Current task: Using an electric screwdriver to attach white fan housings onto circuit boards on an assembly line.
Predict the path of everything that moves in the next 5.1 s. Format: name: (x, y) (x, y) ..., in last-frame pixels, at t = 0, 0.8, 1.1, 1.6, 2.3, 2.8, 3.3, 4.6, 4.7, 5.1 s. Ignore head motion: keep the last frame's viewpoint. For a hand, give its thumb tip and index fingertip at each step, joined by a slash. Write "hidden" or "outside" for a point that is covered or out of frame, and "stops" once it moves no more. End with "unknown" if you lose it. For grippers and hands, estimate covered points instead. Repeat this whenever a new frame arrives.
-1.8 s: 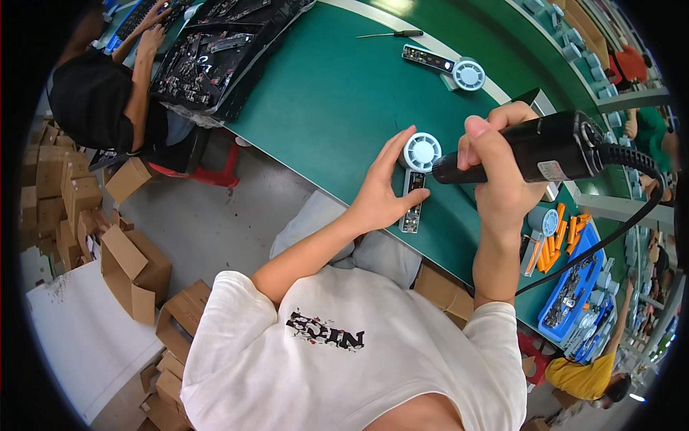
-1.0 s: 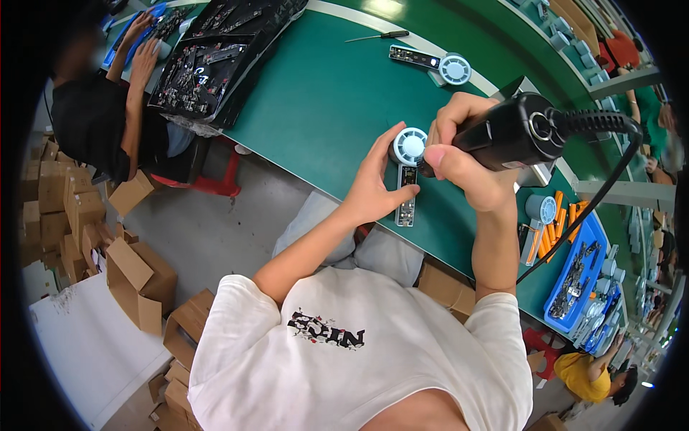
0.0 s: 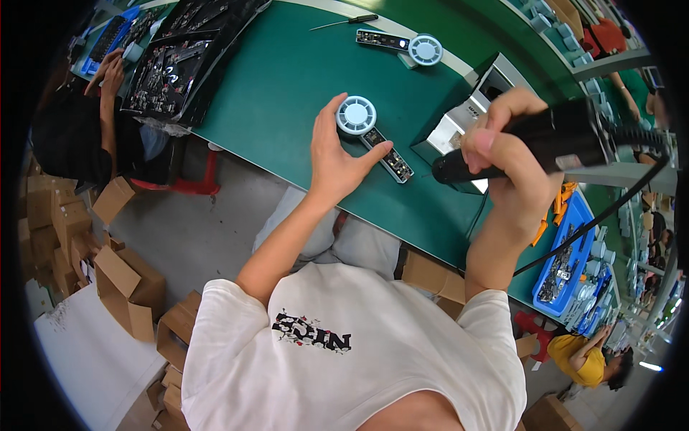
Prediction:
black electric screwdriver: (533, 142) (510, 167) (505, 173) (501, 174) (499, 180) (567, 174) (536, 176) (503, 152) (503, 151) (538, 161)
pale blue handheld fan housing: (369, 134) (372, 132) (372, 132) (372, 132) (374, 132) (384, 142) (372, 136) (365, 129) (365, 128) (368, 133)
left hand: (385, 144)/(346, 98) (389, 144)/(350, 95) (389, 143)/(351, 94) (388, 141)/(350, 93) (391, 146)/(348, 89) (398, 159)/(360, 89) (387, 145)/(345, 89) (380, 137)/(339, 88) stops
right hand: (477, 134)/(490, 131) (461, 145)/(472, 141) (459, 155)/(470, 146) (458, 156)/(471, 150) (439, 186)/(463, 172) (577, 135)/(565, 140) (521, 135)/(521, 143) (457, 123)/(471, 125) (451, 123)/(469, 126) (526, 132)/(524, 126)

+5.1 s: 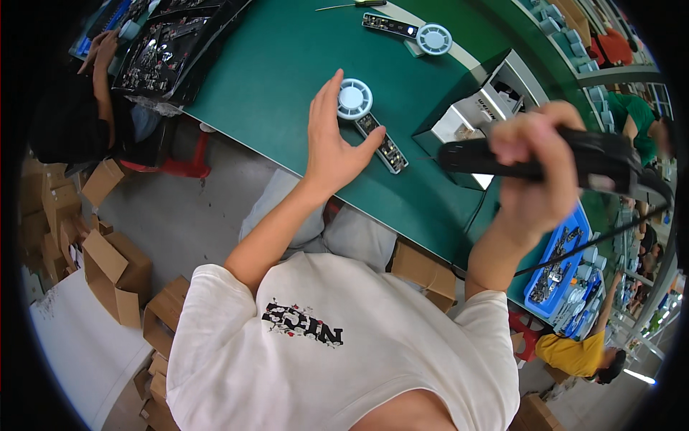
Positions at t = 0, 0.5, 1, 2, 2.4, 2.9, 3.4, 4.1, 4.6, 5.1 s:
black electric screwdriver: (549, 159) (575, 170) (533, 187) (510, 188) (506, 183) (505, 185) (505, 178) (497, 194) (586, 215) (609, 190)
pale blue handheld fan housing: (366, 120) (401, 167) (400, 167) (399, 168) (397, 168) (399, 171) (399, 170) (401, 174) (403, 172) (401, 155)
left hand: (379, 129)/(343, 74) (406, 179)/(399, 114) (410, 183)/(408, 118) (409, 183)/(407, 118) (409, 182)/(406, 118) (409, 181)/(405, 118) (407, 179)/(406, 118) (410, 182)/(403, 117) (410, 181)/(404, 117) (398, 146)/(409, 88)
right hand: (539, 129)/(536, 122) (577, 131)/(575, 136) (518, 154)/(522, 146) (473, 155)/(485, 149) (455, 148)/(474, 149) (434, 160)/(458, 156) (422, 174)/(447, 161) (396, 210)/(429, 192) (584, 205)/(577, 179) (598, 176)/(588, 170)

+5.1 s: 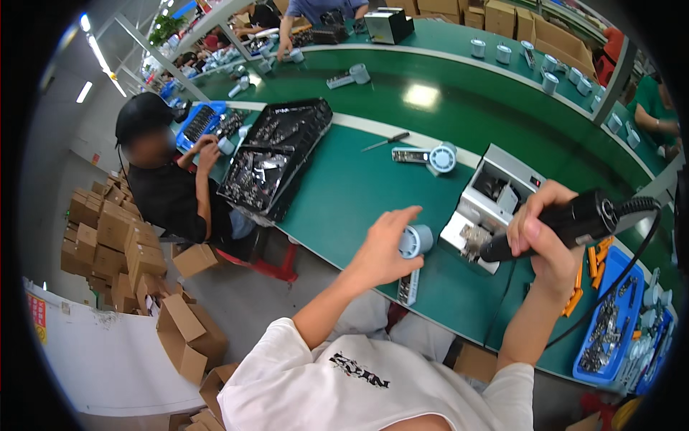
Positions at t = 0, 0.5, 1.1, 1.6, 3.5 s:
black electric screwdriver: (554, 227) (578, 220) (600, 239) (545, 192) (529, 191)
pale blue handheld fan housing: (412, 256) (474, 86) (494, 88) stops
left hand: (418, 251)/(418, 207) (473, 91)/(494, 88) (470, 109)/(469, 111) (442, 378)/(448, 368) (452, 370)/(455, 362)
right hand: (526, 223)/(530, 221) (532, 220)/(542, 221) (596, 235)/(596, 228) (596, 181)/(586, 182) (567, 166)/(561, 166)

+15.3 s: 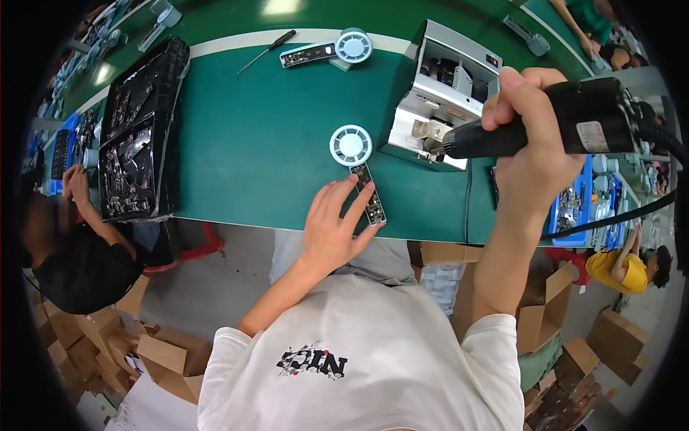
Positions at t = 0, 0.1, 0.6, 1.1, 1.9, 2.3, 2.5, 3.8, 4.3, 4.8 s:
black electric screwdriver: (544, 124) (535, 124) (459, 144) (442, 136) (538, 122) (506, 214) (483, 241) (528, 148) (497, 212) (486, 225)
left hand: (376, 221)/(373, 186) (377, 220)/(373, 185) (379, 221)/(372, 185) (380, 221)/(375, 185) (389, 210)/(381, 176) stops
right hand: (511, 72)/(523, 81) (497, 73)/(514, 87) (419, 97)/(437, 99) (383, 98)/(411, 105) (513, 68)/(527, 80) (487, 170)/(510, 171) (465, 208)/(488, 206) (514, 104)/(526, 109) (488, 177)/(502, 175) (461, 200)/(483, 197)

